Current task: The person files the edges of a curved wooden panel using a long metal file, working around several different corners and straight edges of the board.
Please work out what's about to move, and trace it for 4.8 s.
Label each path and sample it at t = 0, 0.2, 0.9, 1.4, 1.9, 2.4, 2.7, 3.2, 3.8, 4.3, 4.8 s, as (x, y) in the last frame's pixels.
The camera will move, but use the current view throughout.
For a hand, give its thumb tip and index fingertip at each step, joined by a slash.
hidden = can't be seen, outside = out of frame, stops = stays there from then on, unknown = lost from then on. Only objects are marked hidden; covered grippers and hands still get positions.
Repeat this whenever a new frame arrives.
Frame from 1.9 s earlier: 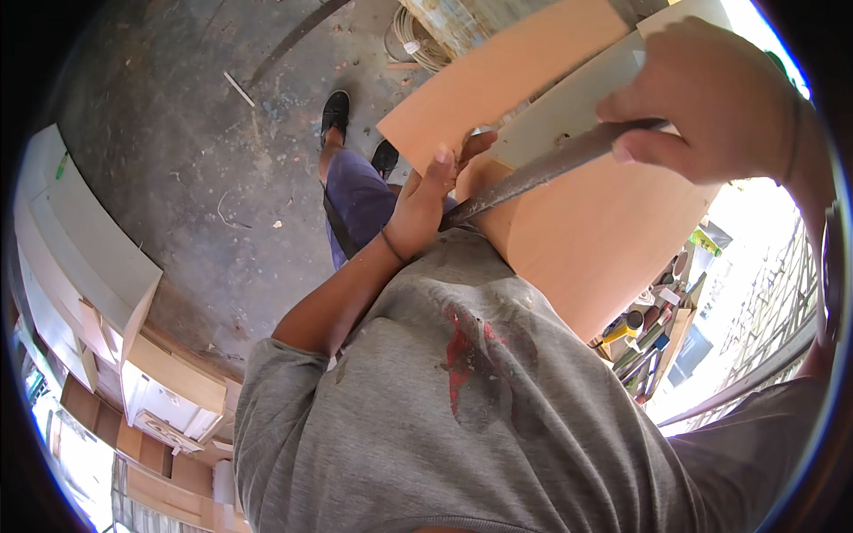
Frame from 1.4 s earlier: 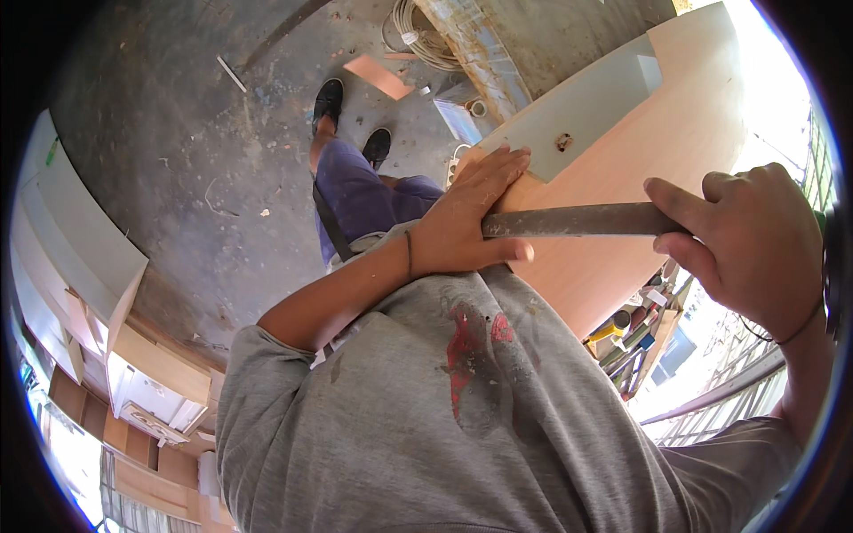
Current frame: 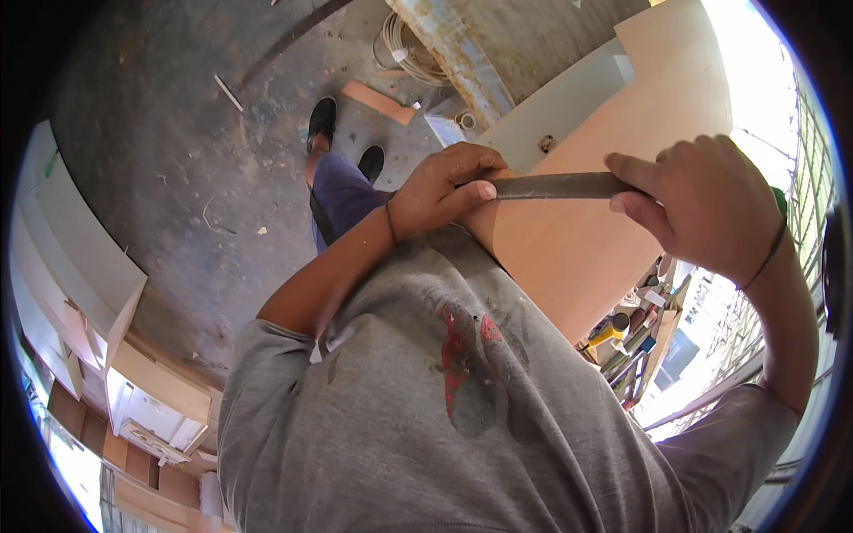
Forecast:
long metal file with green handle: (586, 185) (602, 203) (591, 169) (586, 181) (585, 217) (587, 173) (581, 281) (567, 279) (555, 223) (639, 209) (616, 223)
curved wood-laminated cabinet panel: (626, 140) (626, 140) (626, 140) (626, 140) (626, 140) (626, 140) (626, 140) (626, 140) (626, 140) (638, 173) (643, 199)
left hand: (494, 194)/(501, 165) (495, 193)/(501, 166) (473, 155)/(474, 123) (485, 161)/(501, 129) (466, 174)/(478, 134) (475, 133)/(485, 117) (487, 213)/(498, 156) (438, 124)/(492, 151) (432, 81)/(489, 122) (495, 155)/(501, 159) (491, 185)/(495, 191)
right hand: (630, 204)/(633, 168) (638, 216)/(643, 179) (654, 202)/(645, 163) (647, 206)/(634, 179) (651, 258)/(632, 215) (655, 214)/(616, 173) (657, 318)/(622, 285) (622, 313)/(585, 272) (618, 255)/(590, 216) (644, 297)/(655, 261) (576, 320)/(588, 288)

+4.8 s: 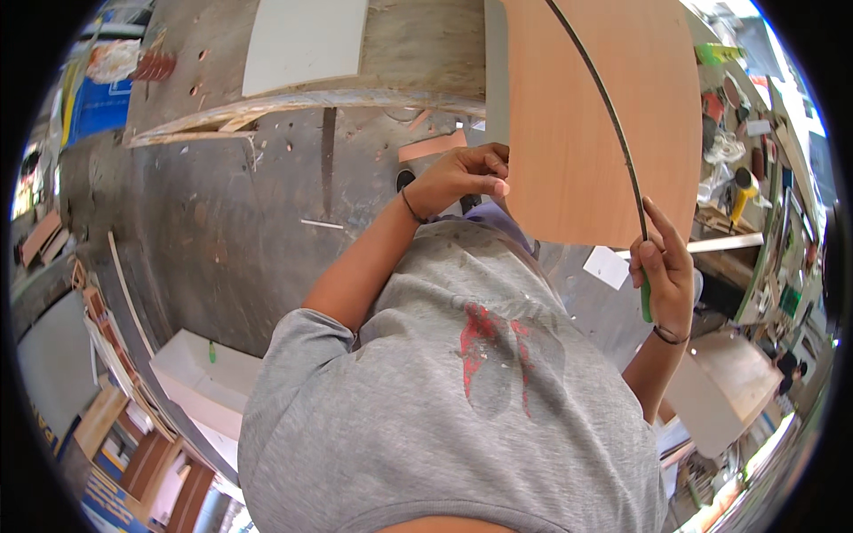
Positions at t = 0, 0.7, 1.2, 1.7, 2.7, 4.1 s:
long metal file with green handle: (618, 127) (615, 183) (566, 119) (551, 112) (565, 155) (560, 182)
curved wood-laminated cabinet panel: (600, 100) (605, 85) (605, 78) (611, 132) stops
left hand: (503, 186)/(512, 185) (530, 113)/(534, 112) (509, 67)/(534, 95) (552, 77)/(562, 110) (563, 124)/(572, 148) (566, 165)/(570, 172)
right hand: (642, 241)/(643, 200) (606, 274)/(618, 230) (599, 202)/(590, 139) (578, 182)/(572, 128) (588, 253)/(586, 188) (571, 273)/(581, 215)

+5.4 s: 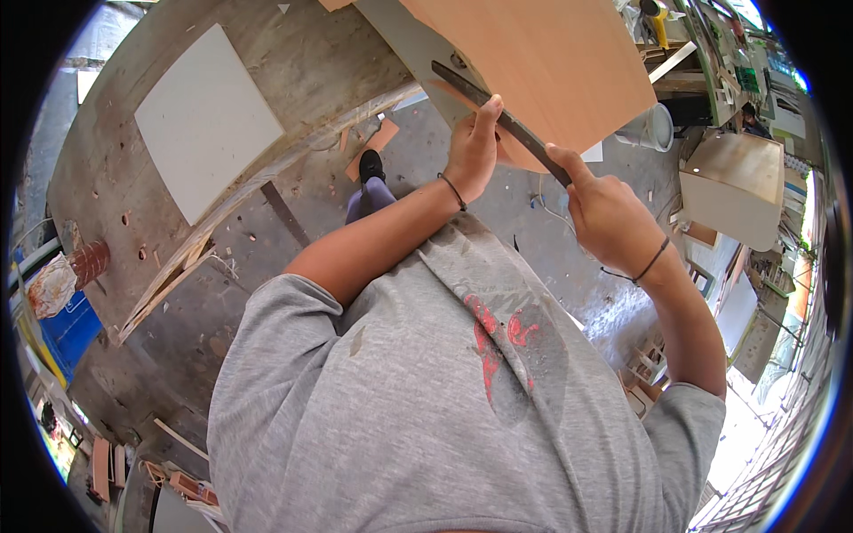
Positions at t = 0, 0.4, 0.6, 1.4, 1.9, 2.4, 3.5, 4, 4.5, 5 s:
long metal file with green handle: (526, 139) (521, 135) (521, 127) (575, 92) (554, 73) (553, 60) (509, 42) (511, 41) (509, 68) (518, 80)
curved wood-laminated cabinet panel: (540, 47) (540, 47) (540, 47) outside outside outside outside stops
left hand: (493, 94)/(515, 111) (490, 96)/(510, 111) (489, 93)/(513, 105) (431, 3)/outside outside outside/(446, 3) (535, 0)/outside outside unknown
right hand: (576, 194)/(557, 154) (570, 193)/(552, 152) (571, 184)/(557, 142) (561, 167)/(563, 158) (543, 140)/(546, 121) (591, 143)/(580, 122) (586, 98)/(541, 52) (589, 103)/(547, 55) (581, 115)/(543, 70) (587, 129)/(551, 85)

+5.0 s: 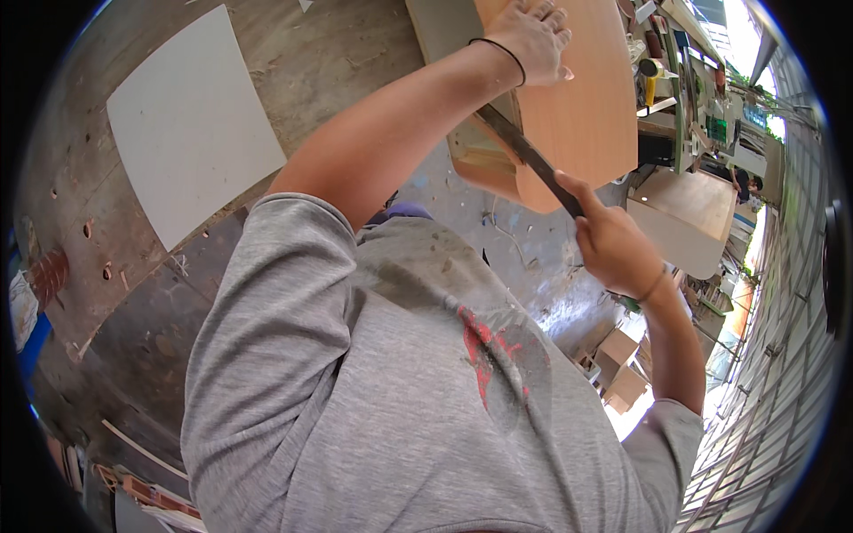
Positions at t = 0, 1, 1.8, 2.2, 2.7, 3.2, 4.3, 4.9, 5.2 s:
long metal file with green handle: (538, 164) (550, 156) (509, 149) (507, 148) (508, 148) (511, 149) (515, 145) (555, 144) (559, 146)
right hand: (587, 224)/(566, 176) (610, 223)/(596, 178) (588, 165)/(584, 153) (595, 161)/(588, 150) (597, 159)/(590, 148) (600, 160)/(592, 149) (604, 167)/(598, 153) (649, 170)/(634, 152) (651, 169)/(637, 154)

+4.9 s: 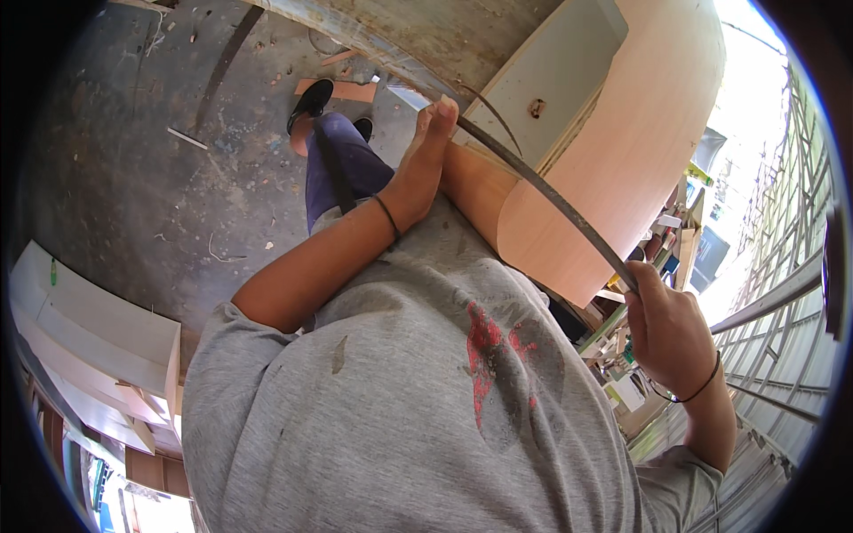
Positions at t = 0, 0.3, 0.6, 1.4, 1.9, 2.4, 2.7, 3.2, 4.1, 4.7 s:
long metal file with green handle: (562, 207) (564, 213) (565, 213) (557, 214) (554, 193) (579, 223) (571, 219) (565, 198) (558, 191) (559, 183)
curved wood-laminated cabinet panel: (637, 127) (637, 127) (637, 127) (637, 127) (637, 127) (637, 127) (637, 127) (637, 127) (595, 160) (583, 161)
left hand: (436, 105)/(447, 107) (439, 106)/(448, 109) (440, 108)/(451, 109) (438, 105)/(452, 117) (424, 92)/(445, 109) (482, 129)/(444, 107) (480, 134)/(443, 108) (443, 110)/(424, 107) (498, 180)/(481, 149) (468, 115)/(457, 135)
right hand: (632, 301)/(631, 274) (634, 303)/(632, 278) (634, 303)/(633, 279) (627, 311)/(633, 292) (626, 281)/(618, 238) (660, 314)/(646, 262) (656, 320)/(636, 255) (638, 288)/(622, 233) (531, 275)/(544, 250) (530, 276)/(539, 252)

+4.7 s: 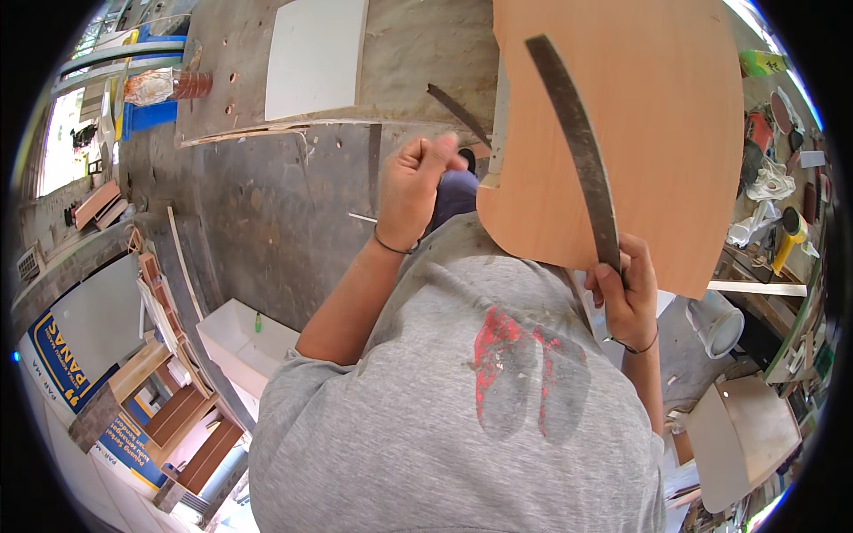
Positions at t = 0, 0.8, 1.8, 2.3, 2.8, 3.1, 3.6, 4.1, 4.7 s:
long metal file with green handle: (590, 163) (603, 201) (531, 207) (537, 216) (557, 249) (568, 236) (550, 233) (558, 241) (566, 164)
curved wood-laminated cabinet panel: (613, 127) (598, 112) stops
left hand: (454, 151)/(455, 169) (471, 130)/(484, 126) (506, 123)/(557, 167) (512, 122)/(563, 163) (505, 109)/(564, 170) (505, 108)/(566, 175) (510, 116)/(564, 164) (508, 121)/(557, 153) (511, 127)/(549, 151)
right hand: (598, 271)/(599, 242) (665, 305)/(650, 226) (605, 290)/(547, 212) (595, 274)/(548, 212) (601, 343)/(582, 250) (612, 338)/(588, 241) (578, 309)/(572, 230) (582, 321)/(580, 245) (607, 237)/(588, 168)

